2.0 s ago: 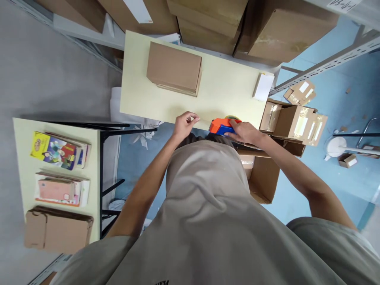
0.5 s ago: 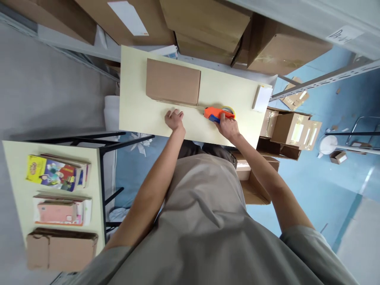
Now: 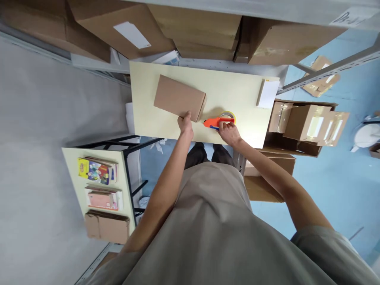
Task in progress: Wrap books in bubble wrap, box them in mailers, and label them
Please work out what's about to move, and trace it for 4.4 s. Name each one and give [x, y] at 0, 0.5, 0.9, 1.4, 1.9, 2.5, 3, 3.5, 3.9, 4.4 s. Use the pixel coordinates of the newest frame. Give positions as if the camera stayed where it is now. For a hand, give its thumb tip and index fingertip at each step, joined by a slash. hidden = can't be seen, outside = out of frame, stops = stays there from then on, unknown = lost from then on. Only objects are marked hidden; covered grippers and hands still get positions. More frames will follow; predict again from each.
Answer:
small brown cardboard mailer box: [180, 98] [181, 99] [186, 97] [183, 102] [181, 111] [176, 111] [179, 111] [180, 112] [175, 115] [175, 115]
orange and blue tape dispenser: [219, 123] [228, 127] [230, 100] [209, 115] [200, 135] [211, 120] [225, 129] [218, 107] [214, 94] outside
left hand: [188, 106]/[188, 108] [190, 107]/[185, 109] [194, 112]/[187, 110] [186, 110]/[170, 90] [201, 104]/[174, 90] [196, 120]/[184, 95] [197, 127]/[199, 116] [199, 130]/[203, 119] [201, 108]/[208, 105] outside
right hand: [217, 130]/[220, 122] [228, 134]/[230, 128] [231, 107]/[232, 99] [215, 118]/[209, 113] [206, 139]/[201, 136] [217, 124]/[212, 119] [227, 134]/[224, 129] [217, 111]/[216, 111] [214, 101]/[221, 98] outside

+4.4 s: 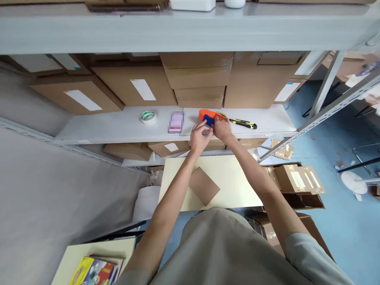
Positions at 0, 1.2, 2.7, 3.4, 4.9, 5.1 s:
small brown cardboard mailer box: [204, 185] [209, 182] [223, 174] stops
white adhesive label: [254, 161] [254, 161] [254, 161] [253, 161] [263, 173] [259, 171]
left hand: [210, 129]/[212, 131] [197, 179]/[197, 180] [211, 189]/[211, 185] [236, 175]/[234, 169] [251, 167]/[253, 177] [241, 171]/[241, 175]
right hand: [213, 125]/[215, 120] [230, 179]/[226, 185] [239, 186]/[236, 176] [244, 161]/[244, 154] [266, 167]/[266, 170] [261, 164]/[261, 167]

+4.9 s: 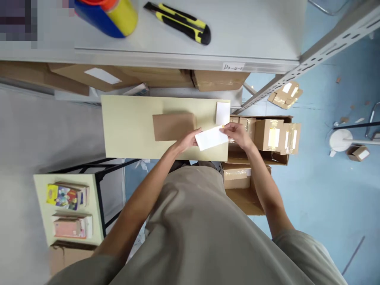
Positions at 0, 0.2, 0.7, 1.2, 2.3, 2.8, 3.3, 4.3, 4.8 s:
white adhesive label: [211, 138] [202, 136] [170, 144] [104, 155] [56, 171] [69, 152] [76, 160] [124, 140] [163, 139]
white label backing paper: hidden hidden hidden hidden [75, 166] [58, 137] [28, 115] hidden hidden
left hand: [203, 126]/[207, 137] [182, 132]/[188, 134] [160, 143]/[164, 144] [104, 154]/[114, 153] [74, 164]/[83, 163] [64, 135]/[63, 143] [45, 109]/[30, 112] [131, 136]/[136, 138] [148, 137]/[150, 139]
right hand: [219, 130]/[223, 132] [211, 126]/[217, 127] [179, 131]/[191, 130] [115, 142]/[135, 139] [66, 164]/[81, 161] [90, 153]/[99, 154] [87, 161]/[107, 163] [153, 136]/[165, 133] [178, 132]/[182, 134]

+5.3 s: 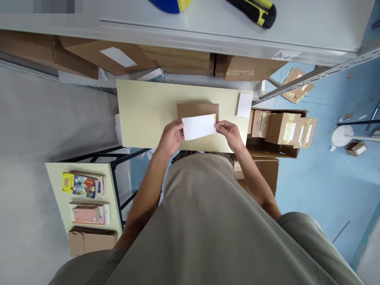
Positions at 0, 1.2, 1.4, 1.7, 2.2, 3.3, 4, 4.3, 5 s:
white adhesive label: [199, 127] [199, 119] [199, 119] [198, 119] [198, 119] [199, 118] [197, 118] [200, 117] [197, 118]
left hand: [184, 125]/[182, 127] [188, 114]/[187, 117] [187, 114]/[187, 118] [186, 115]/[186, 117] [186, 115]/[186, 118] [186, 114]/[187, 117] [186, 115]/[187, 117] [186, 115]/[187, 117] [188, 120]/[184, 115]
right hand: [214, 125]/[216, 127] [211, 118]/[211, 122] [211, 119]/[210, 122] [212, 118]/[211, 121] [211, 120]/[214, 120] [203, 124]/[205, 125] [198, 114]/[198, 115] [189, 118]/[191, 118] [201, 112]/[203, 111]

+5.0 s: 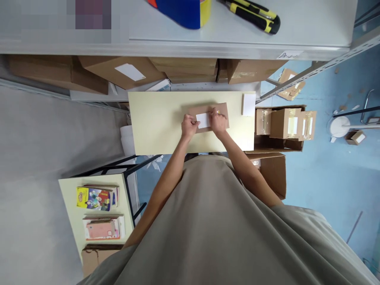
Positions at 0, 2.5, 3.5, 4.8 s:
small brown cardboard mailer box: [208, 116] [287, 128] [273, 130] [273, 130]
left hand: [198, 122]/[194, 118] [282, 123]/[285, 116] [193, 159]/[191, 146] unknown
right hand: [210, 113]/[211, 113] [286, 144]/[281, 144] [213, 140]/[212, 136] [71, 241]/[87, 226]

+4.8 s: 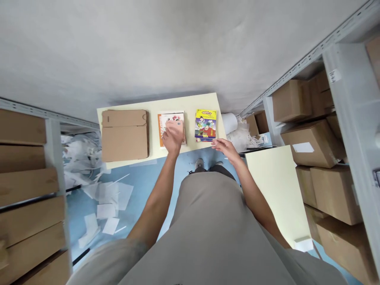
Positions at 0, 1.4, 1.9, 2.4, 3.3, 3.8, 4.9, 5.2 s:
small pink book: hidden [314, 208] [364, 223] [374, 228] outside outside outside outside
right hand: [213, 141]/[212, 142] [318, 219]/[304, 212] [370, 244]/[361, 229] outside/[371, 230] outside outside outside outside/[378, 233]

